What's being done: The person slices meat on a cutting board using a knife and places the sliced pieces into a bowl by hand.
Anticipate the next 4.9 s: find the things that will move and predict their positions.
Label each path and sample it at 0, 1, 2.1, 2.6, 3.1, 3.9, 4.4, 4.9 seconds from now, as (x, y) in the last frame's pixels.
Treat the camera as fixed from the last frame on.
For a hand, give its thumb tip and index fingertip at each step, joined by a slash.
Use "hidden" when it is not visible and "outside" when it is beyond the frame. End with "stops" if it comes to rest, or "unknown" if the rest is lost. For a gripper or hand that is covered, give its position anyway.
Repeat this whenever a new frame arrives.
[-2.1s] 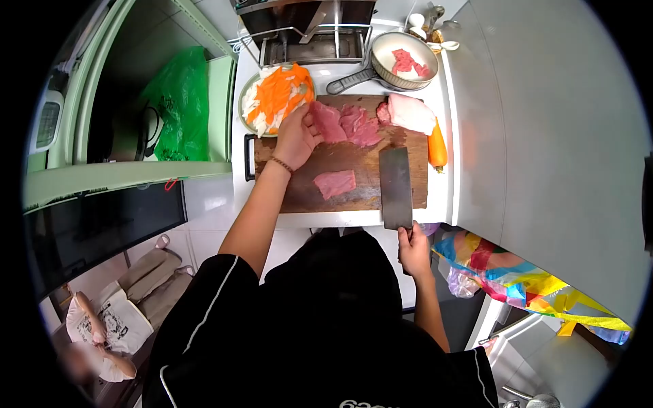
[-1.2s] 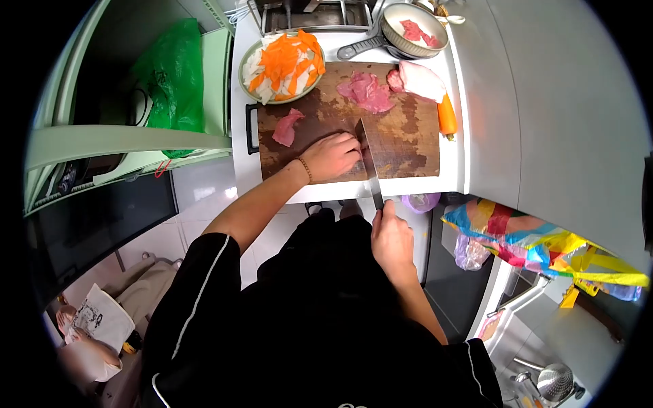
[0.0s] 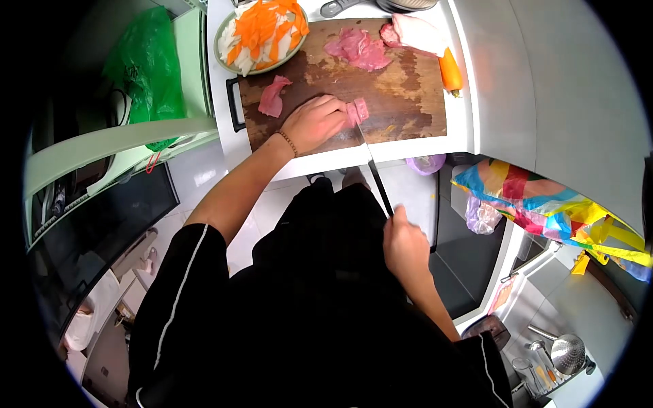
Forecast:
steel cleaver: (373, 170) (375, 186) (390, 172) (404, 161) (414, 163) (454, 126) (450, 113) (443, 121)
pink meat slice: (351, 113) (347, 116) (343, 118) (350, 121) (343, 124) outside outside outside
left hand: (342, 124)/(343, 119) (333, 127)/(337, 121) (316, 119)/(326, 102) (347, 116)/(379, 106) (342, 126)/(341, 121) outside outside outside
right hand: (389, 222)/(397, 222) (392, 239)/(400, 237) (406, 227)/(412, 224) (415, 211)/(419, 214) (421, 211)/(424, 215) (460, 174)/(463, 179) (458, 162)/(461, 169) (451, 170)/(454, 177)

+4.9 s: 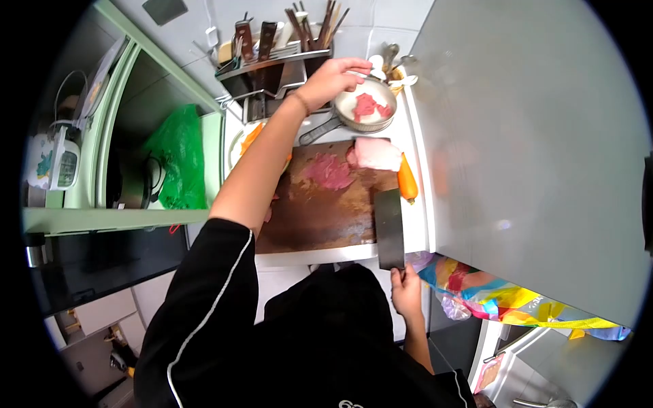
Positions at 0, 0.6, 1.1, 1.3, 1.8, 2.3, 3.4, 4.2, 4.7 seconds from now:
steel cleaver: (389, 230) (352, 227) (365, 240) (361, 242) (333, 232) (329, 236) (334, 260) (324, 253) (315, 243)
oblong pink meat slice: (269, 211) (269, 203) (317, 226) (315, 223) (317, 225) hidden (316, 223) stops
left hand: (357, 81)/(371, 72) (273, 210)/(266, 209) (319, 222)/(318, 222) (306, 221)/(299, 220) (318, 252)/(320, 223) (321, 246)/(325, 227) (311, 238)/(318, 228) (307, 235)/(310, 229) (303, 235)/(305, 231)
right hand: (393, 269)/(397, 274) (368, 264)/(376, 268) (373, 278)/(380, 284) (369, 279)/(376, 283) (343, 271)/(350, 271) (339, 276)/(345, 275) (345, 303)/(350, 302) (334, 293)/(339, 291) (326, 283)/(332, 281)

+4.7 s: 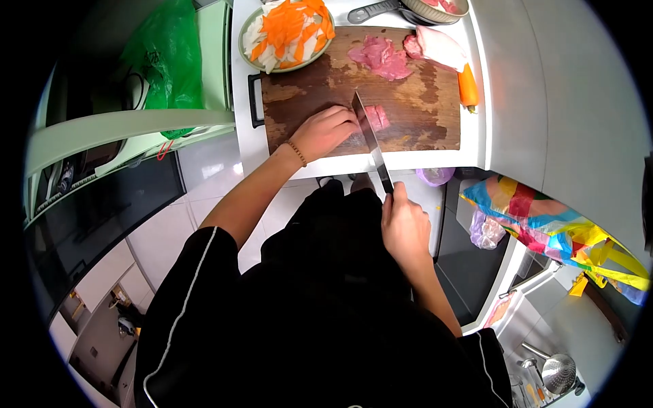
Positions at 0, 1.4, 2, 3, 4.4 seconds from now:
steel cleaver: (372, 143) (370, 168) (428, 170) (452, 154) (439, 138)
oblong pink meat slice: (371, 118) (366, 119) hidden outside outside
left hand: (350, 133)/(354, 128) (342, 133)/(345, 130) (351, 128)/(380, 126) outside (359, 108)/(356, 100)
right hand: (388, 199)/(395, 196) (387, 220)/(393, 217) (432, 223)/(435, 227) (455, 203)/(457, 204) (449, 187)/(453, 192)

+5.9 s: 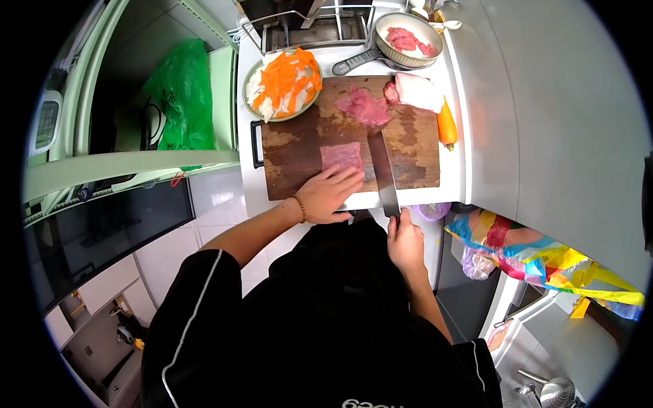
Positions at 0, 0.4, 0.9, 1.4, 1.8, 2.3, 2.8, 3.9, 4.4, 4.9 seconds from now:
steel cleaver: (384, 174) (380, 176) (382, 176) (352, 162) (348, 162) (353, 162) (360, 160) (360, 155) (346, 182) (341, 163)
left hand: (348, 213)/(363, 180) (346, 223)/(359, 185) (338, 219)/(344, 184) (348, 192)/(349, 177) (348, 190)/(338, 168) (348, 195)/(333, 170) (341, 190)/(336, 174) (323, 176)/(322, 167) (332, 180)/(331, 174) (332, 179)/(329, 174)
right hand: (392, 218)/(399, 216) (382, 221)/(390, 217) (390, 220)/(398, 215) (403, 167)/(402, 160) (400, 166)/(398, 160) (410, 171)/(399, 158) (409, 168)/(412, 159) (376, 199)/(379, 199) (360, 228)/(366, 230) (355, 207)/(362, 209)

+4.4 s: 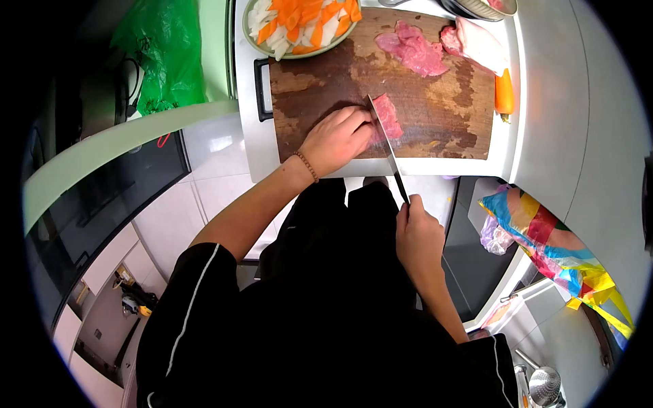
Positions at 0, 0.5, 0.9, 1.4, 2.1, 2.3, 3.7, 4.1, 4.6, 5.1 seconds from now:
steel cleaver: (388, 146) (382, 119) (404, 170) (460, 164) (451, 145) (445, 144) (462, 146) (448, 141) (446, 171) (433, 156)
wide pink meat slice: (385, 117) (386, 117) (385, 116) (390, 132) (402, 124) (411, 121) (434, 118) stops
left hand: (369, 141)/(369, 133) (370, 140)/(367, 134) (357, 137)/(353, 131) (381, 133)/(381, 125) (395, 122)/(386, 109) (404, 132)/(399, 127) (426, 172)/(441, 159) (432, 128)/(434, 125) (420, 124)/(425, 122) (421, 123)/(422, 121)
right hand: (403, 208)/(410, 210) (399, 179)/(407, 182) (424, 219)/(430, 220) (461, 222)/(463, 227) (456, 200)/(457, 206) (453, 200)/(455, 204) (449, 199)/(453, 203) (426, 195)/(432, 200) (426, 230)/(432, 235) (418, 217)/(423, 220)

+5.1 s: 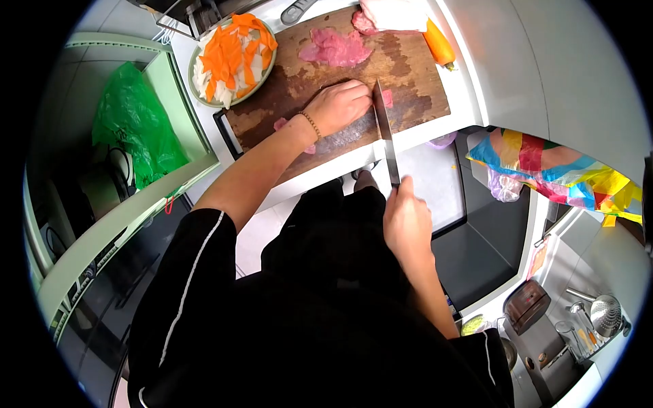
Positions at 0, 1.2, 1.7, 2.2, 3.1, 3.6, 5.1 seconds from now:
steel cleaver: (386, 133) (385, 136) (386, 167) (363, 129) (395, 117) outside (394, 112)
wide pink meat slice: (380, 99) (368, 100) (368, 100) (367, 100) (375, 6) outside outside
narrow pink meat strip: (291, 134) (291, 134) (291, 134) (291, 134) (291, 134) (291, 134) (330, 106)
left hand: (365, 108)/(366, 106) (350, 114)/(353, 108) (350, 113)/(353, 108) (341, 119)/(345, 114) (400, 127)/(371, 89) outside (331, 112)/(321, 104)
right hand: (393, 192)/(401, 193) (402, 195)/(410, 196) (402, 219)/(410, 219) (385, 185)/(393, 185) (404, 164)/(404, 167) (479, 50)/(470, 52) (425, 157)/(424, 157)

